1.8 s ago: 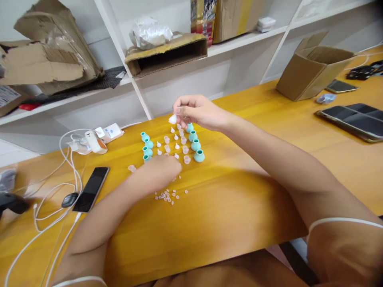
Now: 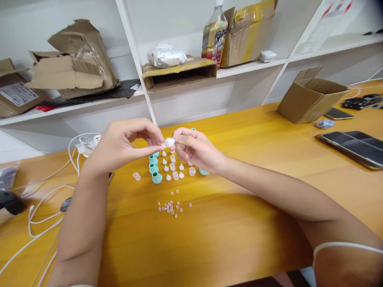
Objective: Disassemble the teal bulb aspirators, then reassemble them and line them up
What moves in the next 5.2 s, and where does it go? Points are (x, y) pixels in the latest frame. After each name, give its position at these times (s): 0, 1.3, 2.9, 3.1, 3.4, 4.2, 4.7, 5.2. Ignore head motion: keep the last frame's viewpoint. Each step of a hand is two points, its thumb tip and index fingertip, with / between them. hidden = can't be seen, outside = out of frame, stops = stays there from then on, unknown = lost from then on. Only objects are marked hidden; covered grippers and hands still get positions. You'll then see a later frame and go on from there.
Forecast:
white cone nozzle tip: (169, 143) (170, 149) (195, 191) (196, 187) stops
clear plastic aspirator chamber: (136, 176) (136, 176) (137, 177) (137, 172) (135, 167) (138, 160) (161, 157) (170, 153)
small clear ring: (177, 191) (177, 191) (177, 191) (177, 191) (177, 191) (175, 176) (173, 160) (175, 150)
left hand: (166, 149)/(162, 146) (166, 151)/(163, 151) (137, 186)/(138, 177) (138, 182)/(139, 177) (133, 174)/(136, 171) (144, 169)/(145, 164) (162, 165)/(166, 149) (172, 161)/(168, 144)
right hand: (174, 137)/(177, 143) (171, 143)/(175, 144) (198, 185)/(193, 192) (208, 184)/(205, 191) (196, 186)/(196, 188) (185, 187)/(183, 192) (177, 163)/(177, 161) (172, 152)/(173, 151)

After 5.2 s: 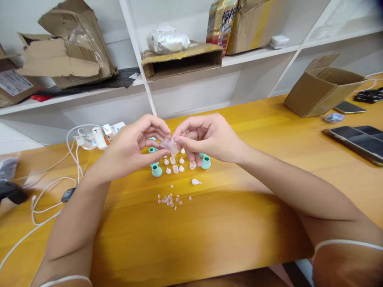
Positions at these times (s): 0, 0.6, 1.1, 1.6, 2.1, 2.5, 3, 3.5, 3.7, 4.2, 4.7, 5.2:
white cone nozzle tip: (195, 182) (195, 182) (195, 182) (195, 182) (195, 182) (195, 182) (195, 182) (195, 182) (195, 182) (194, 167) (194, 154) (181, 140)
left hand: (171, 154)/(167, 136) (173, 152)/(168, 137) (175, 152)/(168, 139) (175, 152)/(169, 139) (176, 152)/(171, 139) (176, 150)/(172, 138) (179, 151)/(175, 137) (177, 150)/(178, 142) (176, 150)/(177, 143) (171, 155)/(171, 148) (170, 150)/(170, 144) (172, 143)/(170, 137)
right hand: (172, 144)/(173, 143) (176, 143)/(178, 143) (176, 144)/(177, 144) (173, 144)/(177, 143) (174, 145)/(180, 144) (175, 144)/(182, 142) (174, 141)/(183, 139) (183, 138)/(194, 143) (202, 163)/(213, 168) (201, 185)/(194, 189) (197, 158)/(196, 158) (177, 151)/(181, 137)

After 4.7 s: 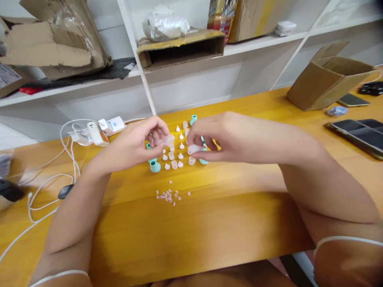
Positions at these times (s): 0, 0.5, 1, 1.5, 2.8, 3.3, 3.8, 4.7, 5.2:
white cone nozzle tip: (193, 149) (179, 134) (179, 131) (182, 137) (184, 139) (187, 139) (185, 144) (192, 136) (194, 134)
clear plastic aspirator chamber: (166, 141) (164, 135) (165, 134) (170, 137) (170, 140) (174, 141) (175, 145) (178, 136) (179, 134)
left hand: (168, 146)/(168, 139) (170, 138)/(167, 131) (174, 139)/(168, 130) (178, 142)/(174, 137) (178, 145)/(174, 138) (180, 147)/(178, 140) (182, 156)/(183, 147) unknown
right hand: (196, 154)/(195, 153) (175, 146)/(179, 131) (176, 145)/(182, 130) (182, 138)/(191, 136) (183, 139)/(199, 142) (183, 140)/(200, 143) (183, 148)/(198, 144) (191, 142)/(209, 139) (190, 140)/(208, 138)

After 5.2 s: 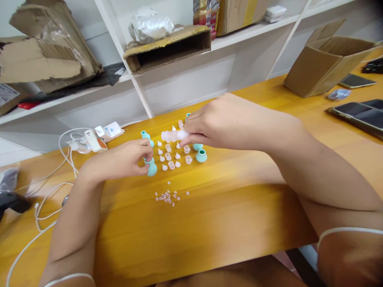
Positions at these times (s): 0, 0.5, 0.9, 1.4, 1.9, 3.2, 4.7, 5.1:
teal rubber bulb: (151, 167) (141, 161) (143, 147) (145, 149) (144, 149) (145, 147) (149, 143) (150, 142)
left hand: (147, 165)/(146, 162) (147, 164)/(143, 152) (148, 156)/(149, 142) (151, 157)/(151, 148) (152, 157)/(153, 144) (154, 154)/(158, 140) (157, 155)/(163, 136) (160, 156)/(159, 132)
right hand: (180, 141)/(200, 137) (180, 137)/(198, 139) (180, 140)/(198, 140) (181, 144)/(200, 143) (181, 143)/(202, 142) (187, 130)/(200, 137) (184, 133)/(202, 133) (182, 137)/(201, 131)

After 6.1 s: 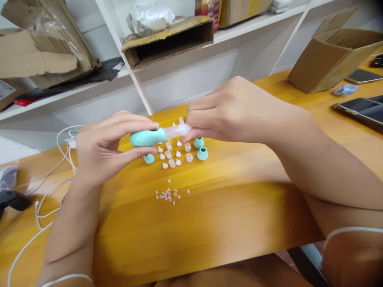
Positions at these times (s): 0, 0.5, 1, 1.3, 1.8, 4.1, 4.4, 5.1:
white cone nozzle tip: (186, 129) (186, 127) (209, 85) (208, 88) (203, 91) stops
clear plastic aspirator chamber: (173, 132) (172, 129) (206, 91) (207, 92) (202, 95) stops
teal rubber bulb: (147, 138) (145, 134) (199, 103) (206, 101) (202, 104) stops
white cone nozzle tip: (165, 165) (165, 165) (165, 165) (165, 165) (165, 165) hidden hidden (169, 156)
left hand: (160, 153)/(159, 130) (158, 148)/(155, 125) (143, 137)/(160, 133) (133, 143)/(147, 149) (135, 139)/(140, 147) unknown
right hand: (181, 137)/(198, 131) (179, 137)/(199, 131) (202, 80)/(214, 89) (202, 83)/(225, 87) (205, 79)/(215, 80) (169, 160)/(169, 165) (169, 157)/(167, 162) (177, 158)/(180, 156)

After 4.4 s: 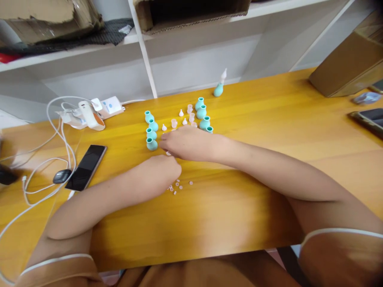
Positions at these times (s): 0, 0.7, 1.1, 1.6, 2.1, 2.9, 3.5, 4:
white cone nozzle tip: hidden (179, 143) (195, 164) (191, 168) (187, 173) (187, 176) (187, 179) (188, 181)
left hand: (163, 172)/(165, 185) (175, 175)/(179, 176) (183, 175)/(182, 175) (175, 172)/(175, 171) (182, 176)/(181, 174) (184, 180)/(181, 178) (185, 183)/(182, 182) (185, 184)/(183, 183)
right hand: (174, 145)/(171, 149) (188, 146)/(191, 144) (198, 165)/(202, 164) (194, 170)/(197, 168) (191, 174)/(193, 172) (191, 178)/(193, 176) (192, 179)/(192, 177) (195, 180)/(194, 181)

